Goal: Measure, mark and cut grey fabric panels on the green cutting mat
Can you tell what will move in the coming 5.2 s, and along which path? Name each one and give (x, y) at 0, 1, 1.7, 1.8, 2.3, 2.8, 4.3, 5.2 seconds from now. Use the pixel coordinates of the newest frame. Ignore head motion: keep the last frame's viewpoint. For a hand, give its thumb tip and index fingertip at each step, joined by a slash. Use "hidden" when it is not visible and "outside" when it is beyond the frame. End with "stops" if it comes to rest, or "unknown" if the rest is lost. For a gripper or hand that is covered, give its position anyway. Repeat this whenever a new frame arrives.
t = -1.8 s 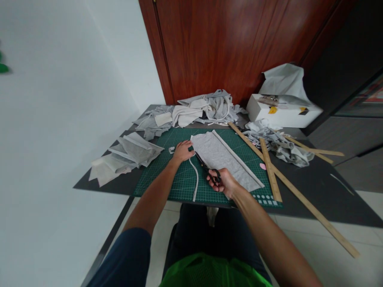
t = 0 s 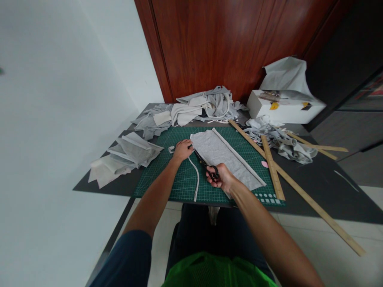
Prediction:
black scissors: (207, 166) (206, 166) (205, 163) (204, 162) (204, 164) (203, 162) stops
right hand: (207, 168)/(208, 175) (205, 168)/(206, 174) (204, 166)/(205, 171) (204, 165)/(205, 171) (203, 167)/(204, 172) (203, 164)/(203, 170) (202, 164)/(203, 169) (202, 162)/(202, 167)

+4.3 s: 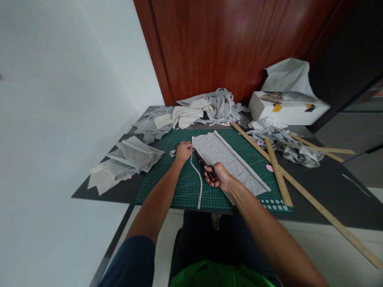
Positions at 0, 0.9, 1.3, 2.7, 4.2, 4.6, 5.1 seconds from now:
black scissors: (205, 165) (205, 164) (205, 163) (205, 165) (232, 161) (218, 162) (216, 166)
grey fabric panel with white hems: (227, 162) (227, 161) (227, 162) (227, 161) (235, 166) stops
left hand: (191, 146)/(195, 147) (192, 151)/(195, 145) (192, 151)/(196, 146) (191, 144)/(194, 147) (198, 147)/(201, 146) (197, 150)/(206, 148) (199, 150)/(203, 149)
right hand: (205, 168)/(206, 174) (205, 166)/(205, 172) (206, 164)/(206, 170) (206, 167)/(208, 173) (229, 165)/(233, 173) (216, 164)/(218, 171) (215, 166)/(216, 174)

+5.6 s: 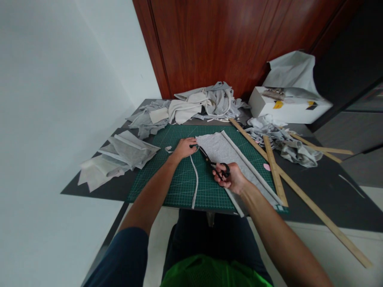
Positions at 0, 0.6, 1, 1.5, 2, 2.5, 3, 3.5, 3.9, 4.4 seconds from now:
black scissors: (213, 164) (214, 169) (213, 166) (211, 163) (211, 163) (213, 164) (226, 160) (227, 160) (228, 161) (213, 165)
grey fabric panel with white hems: (233, 163) (233, 164) (233, 164) (233, 164) (233, 164) (233, 163) (235, 163) (216, 147) (219, 150) (219, 151)
long thin fabric strip: (197, 179) (197, 179) (197, 179) (197, 179) (197, 179) (197, 179) (197, 179) (197, 179) (197, 179) (186, 176)
left hand: (194, 148)/(200, 145) (198, 144)/(199, 145) (197, 144)/(200, 145) (196, 145)/(200, 145) (195, 146)/(199, 144) (192, 146)/(199, 140) (213, 150)/(220, 147) (207, 146)/(201, 143) (204, 152)/(204, 149) (184, 159)/(181, 157)
right hand: (216, 164)/(219, 172) (216, 169)/(215, 179) (214, 166)/(213, 175) (212, 163)/(212, 172) (211, 164)/(211, 171) (213, 165)/(214, 172) (224, 162)/(224, 168) (224, 163)/(224, 168) (224, 163)/(225, 168) (210, 169)/(213, 176)

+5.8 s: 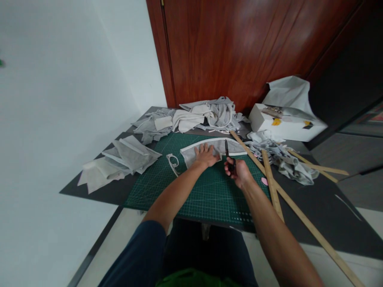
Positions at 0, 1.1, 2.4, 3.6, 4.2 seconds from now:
black scissors: (229, 159) (211, 190) (212, 200) (210, 197) (207, 194)
left hand: (221, 155)/(212, 146) (194, 174)/(197, 171) (193, 178)/(200, 172) (193, 178)/(199, 160) (193, 176)/(193, 173)
right hand: (228, 159)/(226, 164) (209, 195)/(210, 203) (211, 205)/(215, 217) (209, 202)/(211, 212) (207, 200)/(209, 210)

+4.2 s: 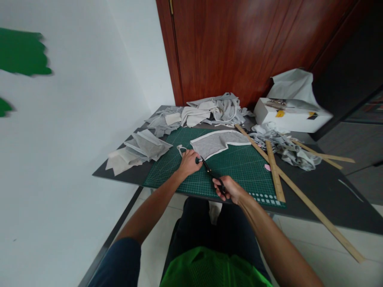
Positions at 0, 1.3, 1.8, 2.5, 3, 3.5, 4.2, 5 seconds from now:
black scissors: (213, 175) (209, 168) (208, 166) (206, 162) (204, 160) (212, 164) (230, 155) (218, 151)
left hand: (201, 163)/(200, 160) (200, 164)/(200, 166) (200, 164)/(200, 166) (199, 165)/(200, 167) (198, 165)/(199, 167) (195, 159)/(196, 161) (220, 164)/(222, 163) unknown
right hand: (212, 180)/(215, 188) (208, 172)/(212, 179) (208, 171)/(210, 177) (206, 166)/(209, 173) (204, 164)/(207, 169) (212, 169)/(215, 174) (224, 162)/(226, 167) (213, 159)/(214, 158)

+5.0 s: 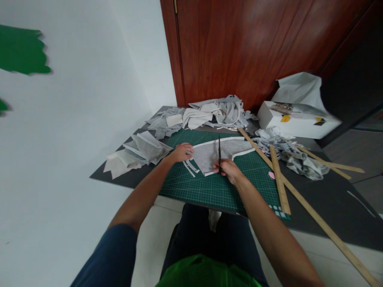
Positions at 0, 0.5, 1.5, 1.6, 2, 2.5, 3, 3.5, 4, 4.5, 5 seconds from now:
black scissors: (220, 156) (210, 167) (202, 172) (201, 172) (202, 173) (200, 171) (199, 168) (197, 166) (203, 169) (221, 147) (243, 158)
grey fabric panel with white hems: (219, 152) (218, 152) (218, 153) (217, 153) (218, 153) (218, 153) (218, 152) (218, 152) (218, 152) (218, 152) (226, 159)
right hand: (215, 164)/(215, 163) (210, 171)/(211, 178) (202, 175)/(202, 184) (201, 175)/(202, 183) (201, 177)/(202, 184) (200, 174)/(202, 181) (199, 172)/(200, 178) (197, 169)/(199, 175) (204, 173)/(206, 178) (218, 158)/(218, 162) (235, 164)/(237, 172)

